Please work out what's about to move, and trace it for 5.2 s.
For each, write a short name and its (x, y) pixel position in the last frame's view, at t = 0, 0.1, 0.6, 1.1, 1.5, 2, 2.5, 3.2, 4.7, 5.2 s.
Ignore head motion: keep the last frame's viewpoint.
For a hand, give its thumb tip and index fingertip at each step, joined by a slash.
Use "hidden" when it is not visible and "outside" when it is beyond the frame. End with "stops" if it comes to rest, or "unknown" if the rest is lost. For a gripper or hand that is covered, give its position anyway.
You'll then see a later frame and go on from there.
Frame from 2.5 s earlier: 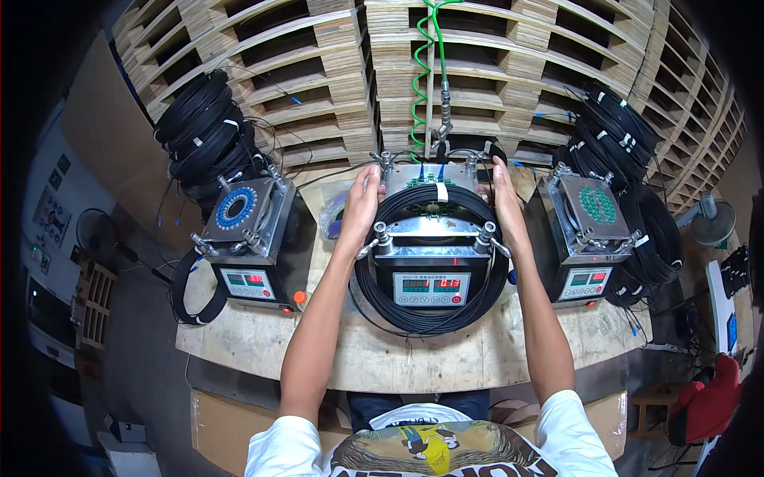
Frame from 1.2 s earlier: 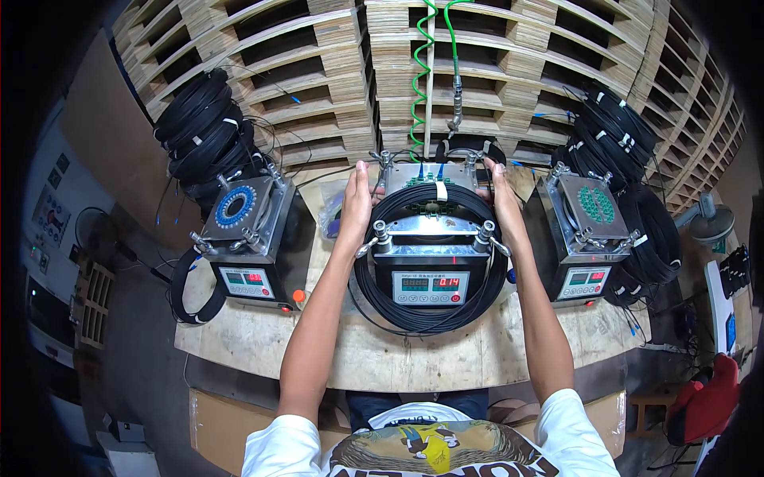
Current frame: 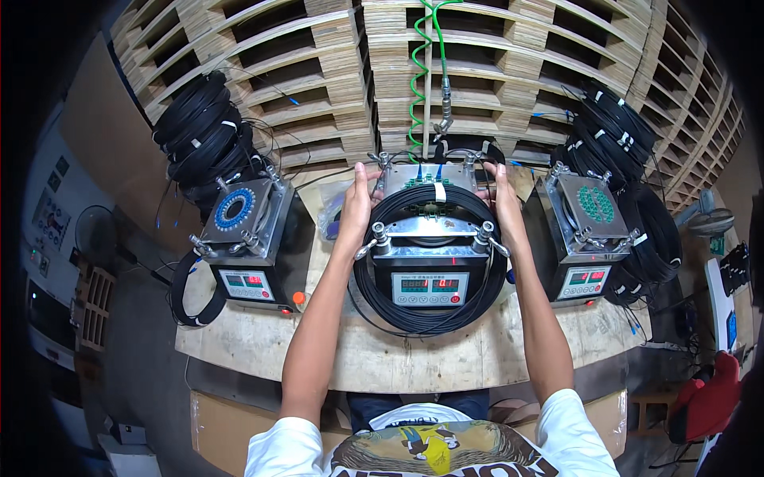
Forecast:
left hand: (358, 166)/(377, 174) (353, 167)/(372, 175) (363, 166)/(375, 168) (365, 163)/(375, 164) (359, 167)/(370, 169) (362, 165)/(377, 172) (358, 166)/(367, 168) (357, 166)/(368, 170) (355, 152)/(362, 161) (349, 157)/(357, 163)
right hand: (502, 166)/(483, 167) (499, 163)/(479, 166) (500, 166)/(481, 166) (502, 165)/(481, 164) (502, 163)/(482, 163) (506, 167)/(484, 164) (508, 165)/(486, 163) (503, 167)/(487, 165) (496, 150)/(478, 156) (500, 150)/(477, 156)

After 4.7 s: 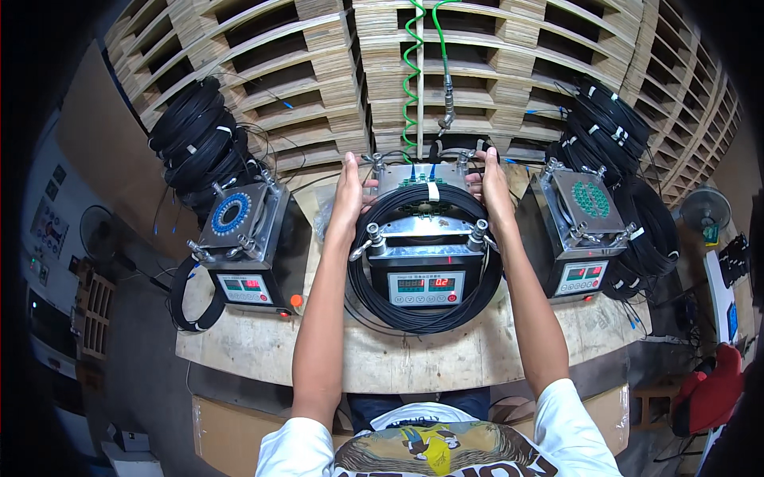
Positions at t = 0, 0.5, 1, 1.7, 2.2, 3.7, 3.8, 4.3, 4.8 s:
left hand: (352, 154)/(360, 162) (347, 158)/(355, 164) (358, 160)/(370, 172) (357, 159)/(371, 169) (363, 158)/(374, 166) (372, 161)/(381, 173) (374, 161)/(382, 177) (361, 159)/(370, 166) (365, 160)/(373, 168)
right hand: (493, 149)/(475, 155) (496, 148)/(474, 155) (490, 150)/(474, 160) (487, 154)/(473, 162) (492, 153)/(476, 159) (483, 154)/(470, 162) (482, 154)/(470, 165) (486, 153)/(471, 162) (482, 154)/(467, 170)

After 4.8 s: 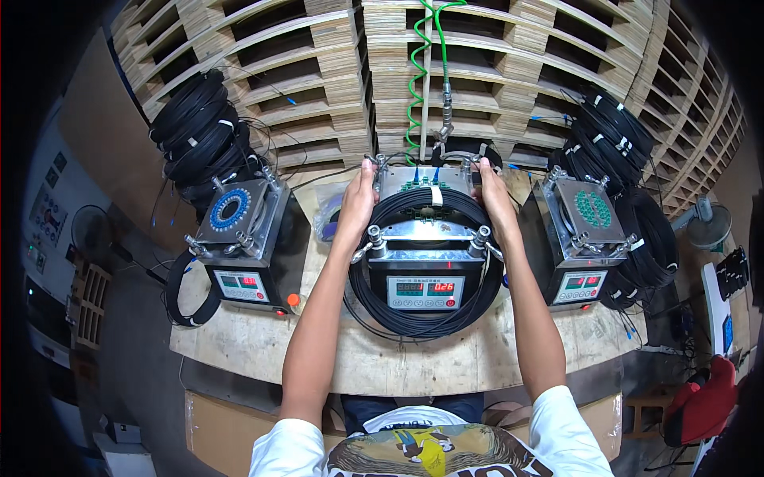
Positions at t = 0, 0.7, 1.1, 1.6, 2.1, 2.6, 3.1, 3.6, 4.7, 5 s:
left hand: (367, 161)/(375, 169) (359, 158)/(369, 163) (363, 158)/(371, 158) (361, 158)/(371, 160) (363, 160)/(375, 165) (378, 164)/(390, 173) (365, 161)/(379, 167) stops

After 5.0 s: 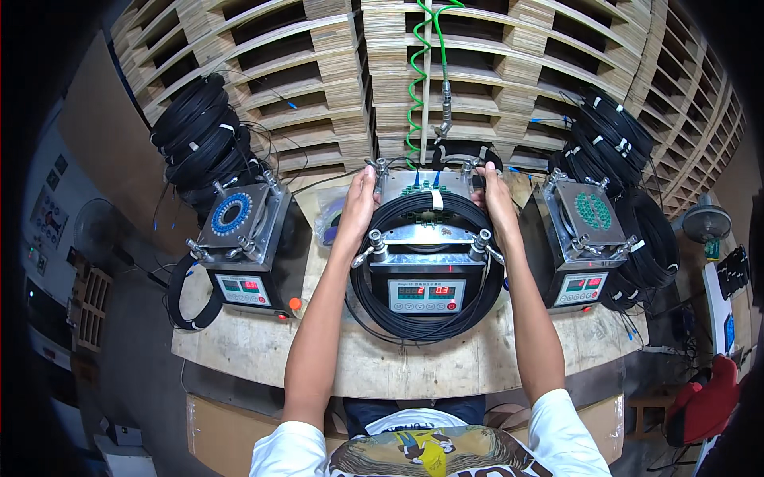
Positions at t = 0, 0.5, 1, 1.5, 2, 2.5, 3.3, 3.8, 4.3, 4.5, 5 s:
metal clamp lever: (481, 155) (481, 155) (481, 155) (482, 161) (483, 162) (466, 160) (458, 165) stops
metal clamp lever: (371, 162) (371, 162) (371, 162) (371, 162) (371, 162) (371, 162) (371, 162) (374, 165) (384, 159) (393, 166) (393, 166)
left hand: (369, 167)/(377, 171) (366, 169)/(375, 177) (366, 172)/(371, 177) (362, 172)/(369, 176) (367, 172)/(371, 176) (363, 173)/(364, 175) (363, 171)/(358, 169) (373, 153)/(381, 161) (387, 149)/(388, 152) (384, 144)/(406, 164) (360, 235)/(353, 228)
right hand: (492, 162)/(475, 172) (493, 163)/(476, 172) (494, 161)/(476, 175) (468, 153)/(466, 162) (473, 156)/(470, 161) (450, 168)/(465, 155) (491, 151)/(475, 155) (476, 190)/(485, 171) (477, 189)/(482, 173) (474, 191)/(481, 174) (516, 218)/(520, 208)

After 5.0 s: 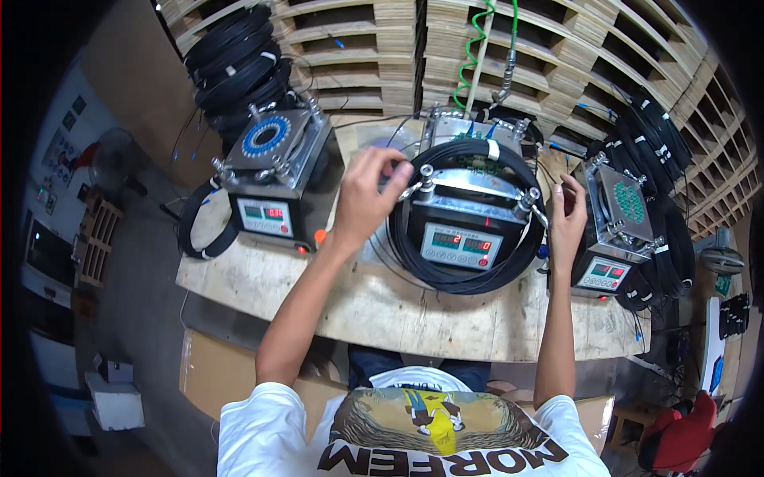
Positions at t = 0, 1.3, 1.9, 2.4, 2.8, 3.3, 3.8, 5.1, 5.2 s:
metal clamp lever: (408, 192) (433, 192) (444, 190) stops
metal clamp lever: (541, 217) (530, 211) (542, 219) (514, 208) (505, 202) stops
left hand: (406, 169)/(399, 162) (454, 193)/(435, 196) (441, 186)/(421, 148) (447, 186)/(426, 148) (442, 186)/(418, 148) (443, 188)/(420, 150) (460, 156)/(471, 136) (464, 100)/(470, 91) (481, 113)/(476, 102)
right hand: (558, 187)/(562, 179) (534, 210)/(535, 216) (530, 220)/(545, 210) (498, 215)/(504, 211) (505, 132)/(515, 131) (489, 140)/(486, 133) (495, 131)/(502, 125) (510, 138)/(489, 118) (498, 135)/(488, 115)

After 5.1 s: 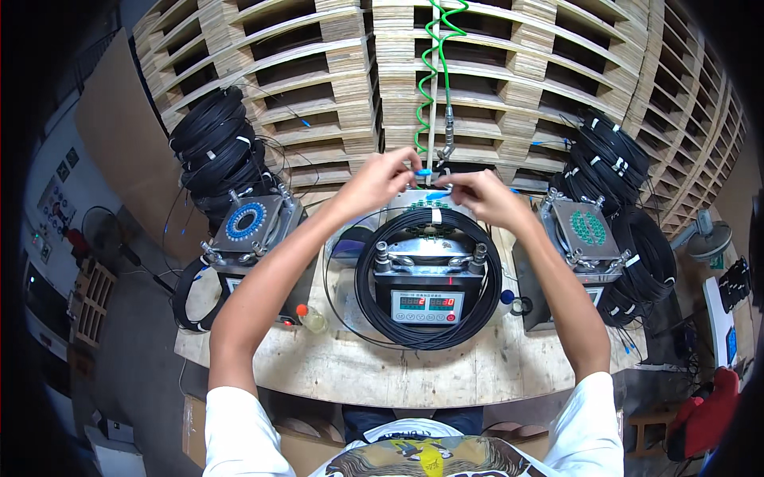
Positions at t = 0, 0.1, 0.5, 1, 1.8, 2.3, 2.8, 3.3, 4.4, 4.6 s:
coiled black fiber cable with blue connectors: (429, 278) (430, 278) (430, 278) (430, 277) (431, 278) (431, 259) (412, 391) (403, 397) (409, 391) (409, 391)
left hand: (413, 173)/(418, 163) (430, 182)/(424, 173) (434, 190)/(434, 197) (411, 200)/(435, 196) (417, 230)/(417, 204) (402, 192)/(410, 171) (396, 347)/(394, 329) (397, 355)/(395, 342) (372, 313)/(370, 311) (366, 228)/(367, 223)
right hand: (460, 200)/(438, 184) (447, 200)/(436, 183) (443, 204)/(441, 191) (463, 196)/(461, 190) (456, 230)/(453, 207) (469, 195)/(458, 169) (433, 347)/(431, 331) (422, 352)/(427, 342) (461, 314)/(458, 306) (487, 212)/(485, 210)

